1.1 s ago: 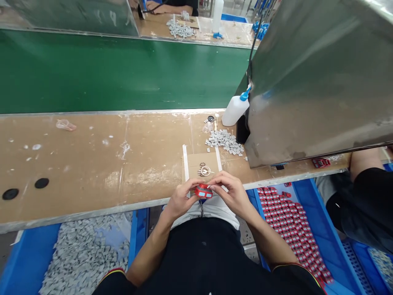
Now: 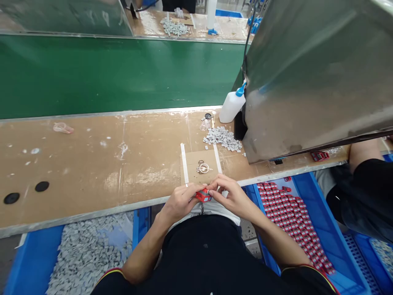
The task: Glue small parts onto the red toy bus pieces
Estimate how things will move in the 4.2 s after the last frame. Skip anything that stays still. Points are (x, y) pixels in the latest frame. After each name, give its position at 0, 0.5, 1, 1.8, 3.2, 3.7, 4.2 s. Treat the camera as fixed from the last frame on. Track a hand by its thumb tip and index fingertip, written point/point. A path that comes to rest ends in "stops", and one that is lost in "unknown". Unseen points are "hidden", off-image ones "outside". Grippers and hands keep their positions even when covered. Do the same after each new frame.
red toy bus piece: (203, 195) (203, 196) (210, 191) (212, 189) hidden hidden hidden
left hand: (202, 195)/(208, 190) (201, 196)/(208, 192) (206, 194)/(209, 194) (211, 198)/(212, 184) (195, 154)/(191, 156) unknown
right hand: (208, 191)/(208, 195) (210, 201)/(206, 187) (208, 201)/(208, 181) (219, 196)/(216, 188) (296, 143)/(301, 139) unknown

